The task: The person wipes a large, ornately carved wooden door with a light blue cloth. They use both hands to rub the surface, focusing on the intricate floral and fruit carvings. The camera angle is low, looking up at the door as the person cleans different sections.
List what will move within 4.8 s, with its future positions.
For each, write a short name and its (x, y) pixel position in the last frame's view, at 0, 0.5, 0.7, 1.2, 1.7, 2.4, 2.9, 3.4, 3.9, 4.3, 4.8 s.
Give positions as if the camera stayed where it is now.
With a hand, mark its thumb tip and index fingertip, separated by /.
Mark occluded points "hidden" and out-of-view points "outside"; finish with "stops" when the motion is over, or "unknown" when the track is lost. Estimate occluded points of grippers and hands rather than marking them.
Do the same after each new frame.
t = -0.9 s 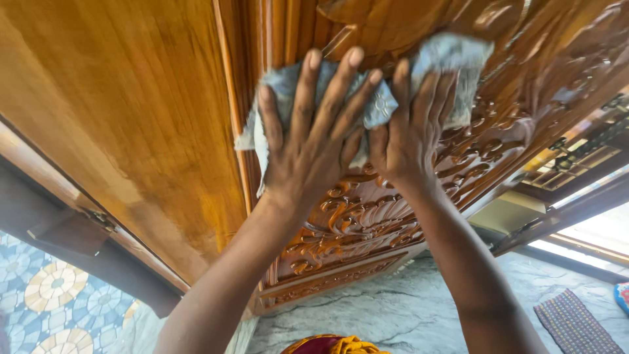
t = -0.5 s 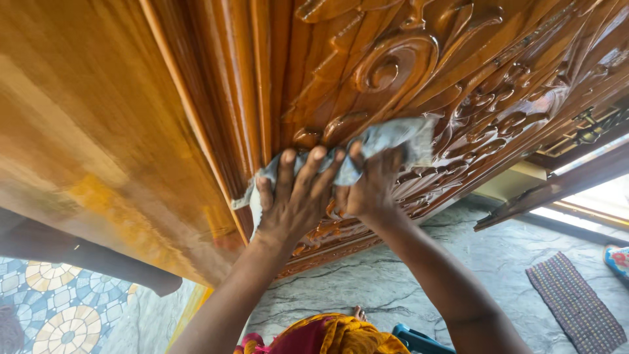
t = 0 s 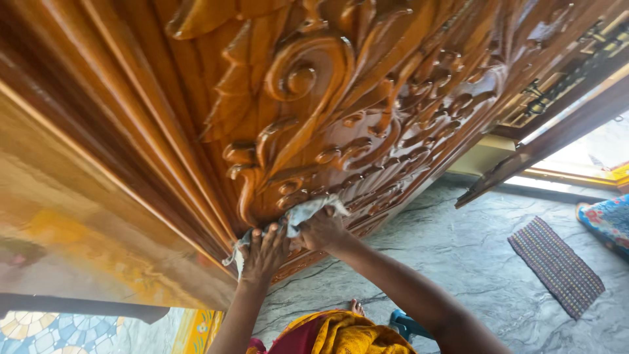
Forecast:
light blue cloth: (292, 222) (306, 222) (316, 200) (378, 163) (451, 131) (387, 161) (327, 195) (278, 205) (238, 222) (293, 237) (302, 207)
left hand: (287, 237)/(284, 221) (295, 242)/(300, 221) (309, 213)/(313, 195) (377, 180)/(380, 159) (443, 153)/(453, 128) (384, 195)/(386, 166) (312, 218)/(313, 197) (282, 238)/(282, 213) (249, 240)/(231, 227) (298, 251)/(285, 240) (307, 221)/(294, 212)
right hand: (294, 229)/(295, 214) (315, 231)/(314, 224) (327, 208)/(328, 202) (390, 168)/(392, 162) (452, 136)/(452, 117) (392, 168)/(409, 139) (334, 207)/(354, 181) (295, 222)/(283, 207) (258, 246)/(242, 216) (313, 238)/(297, 232) (321, 214)/(316, 201)

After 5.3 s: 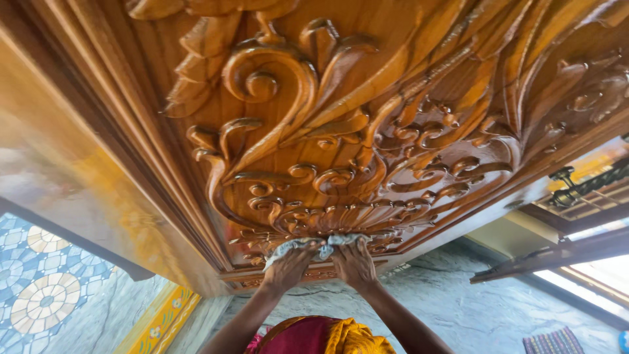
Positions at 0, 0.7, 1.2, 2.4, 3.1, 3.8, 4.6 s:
light blue cloth: (321, 247) (339, 248) (370, 233) (454, 211) (484, 212) (448, 241) (361, 243)
left hand: (307, 260)/(320, 240) (327, 265)/(339, 245) (348, 247)/(381, 235) (454, 232)/(460, 212) (480, 236)/(499, 212) (428, 254)/(451, 244) (337, 267)/(356, 249)
right hand: (332, 258)/(332, 247) (349, 260)/(355, 248) (377, 246)/(386, 235) (469, 220)/(487, 202) (499, 224)/(513, 208) (443, 251)/(467, 239) (361, 255)/(385, 235)

